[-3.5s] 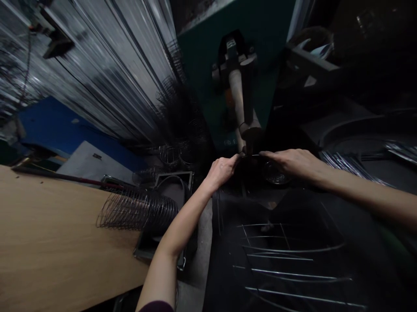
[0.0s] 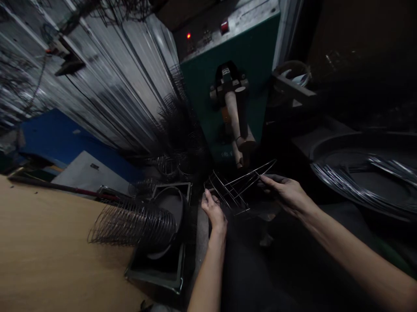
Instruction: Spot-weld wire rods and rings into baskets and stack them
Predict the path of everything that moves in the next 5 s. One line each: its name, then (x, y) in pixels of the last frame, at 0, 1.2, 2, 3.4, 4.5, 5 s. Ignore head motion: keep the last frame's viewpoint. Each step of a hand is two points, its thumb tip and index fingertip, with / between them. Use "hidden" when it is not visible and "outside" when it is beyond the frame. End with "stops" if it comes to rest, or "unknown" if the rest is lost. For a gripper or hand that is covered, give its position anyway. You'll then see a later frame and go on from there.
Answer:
round wire basket: (229, 192) (228, 188) (238, 199) (233, 193) (226, 191) (227, 189)
left hand: (206, 189)/(213, 195) (202, 183)/(208, 184) (234, 222)/(232, 221) (213, 190)/(219, 194) (207, 184)/(214, 188) (207, 179)/(214, 183)
right hand: (256, 176)/(259, 177) (257, 172)/(258, 173) (252, 194)/(253, 200) (367, 207)/(363, 204) (251, 175)/(253, 175) (251, 171)/(253, 171)

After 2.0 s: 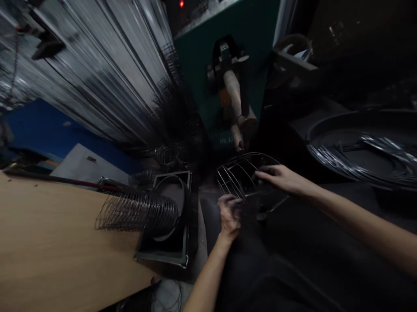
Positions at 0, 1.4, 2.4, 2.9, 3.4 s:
round wire basket: (238, 180) (233, 175) (226, 173) stops
left hand: (234, 202)/(232, 201) (214, 173)/(219, 177) (207, 168)/(214, 172) (207, 164)/(214, 167) (209, 163)/(214, 164)
right hand: (252, 174)/(252, 180) (357, 177)/(353, 175) (250, 156)/(252, 156) (250, 152)/(252, 152) (257, 152)/(258, 153)

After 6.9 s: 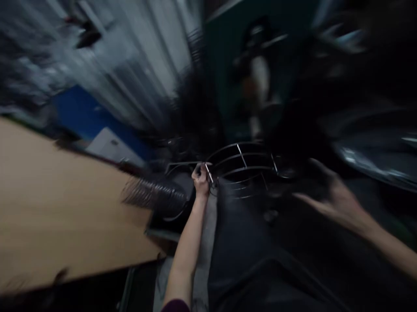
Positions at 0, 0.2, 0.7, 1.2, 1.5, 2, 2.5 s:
round wire basket: (242, 169) (283, 185) (302, 192) (302, 192) (302, 192) (302, 192) (292, 194)
curved wire rod: hidden hidden hidden hidden outside (312, 163) (290, 161)
left hand: (200, 165)/(207, 167) (246, 178)/(246, 181) (231, 184)/(232, 183) (287, 165)/(292, 161) outside (302, 127)/(312, 127) (291, 207)/(271, 171)

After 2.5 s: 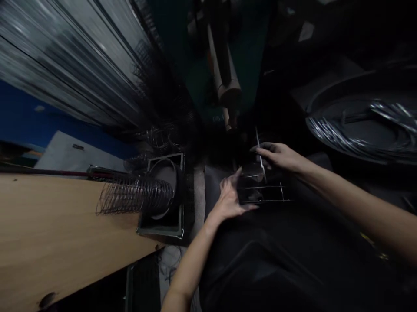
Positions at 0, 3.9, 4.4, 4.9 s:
round wire basket: (262, 187) (242, 146) stops
left hand: (260, 201)/(242, 165) (208, 184)/(191, 172) (294, 194)/(299, 181) outside

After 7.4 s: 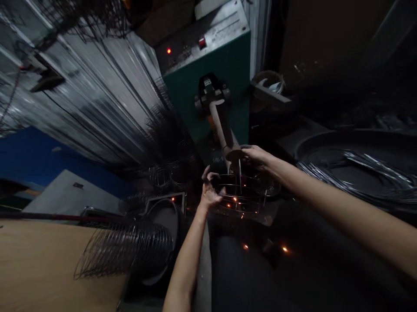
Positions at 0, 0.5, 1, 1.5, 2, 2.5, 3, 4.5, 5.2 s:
round wire basket: (238, 193) (298, 268) (280, 262) (286, 262) (290, 257) (276, 244) (254, 213) (242, 189) (236, 191)
curved wire rod: (240, 165) (283, 179) (271, 197) (267, 188) (282, 186) (260, 186) (254, 167) hidden hidden
left hand: (225, 189)/(210, 168) (284, 289)/(278, 254) (283, 229)/(291, 228) (269, 209)/(269, 203) (272, 249)/(264, 221) (264, 256)/(258, 223) (242, 215)/(240, 195) (231, 188)/(220, 172) (224, 190)/(212, 178)
right hand: (231, 152)/(234, 152) (313, 203)/(304, 193) (255, 185)/(248, 184) (278, 195)/(270, 187) (298, 225)/(290, 225) (256, 221)/(261, 217) (247, 181)/(251, 182) unknown

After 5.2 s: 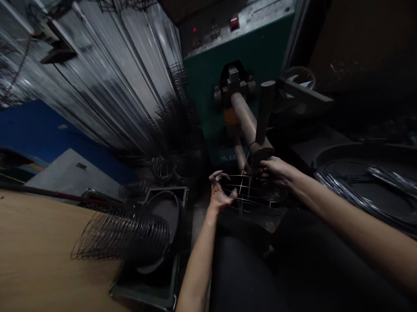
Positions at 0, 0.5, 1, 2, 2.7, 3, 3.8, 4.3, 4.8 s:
round wire basket: (249, 192) (248, 194) (251, 194) (343, 260) (318, 255) (291, 248) outside outside (313, 306)
right hand: (251, 160)/(255, 160) (249, 160)/(252, 158) (255, 152)/(260, 152) (416, 242)/(373, 203) (327, 232)/(320, 226) (313, 223)/(305, 218) (299, 214)/(276, 197) (285, 185)/(265, 173) (283, 181)/(262, 171)

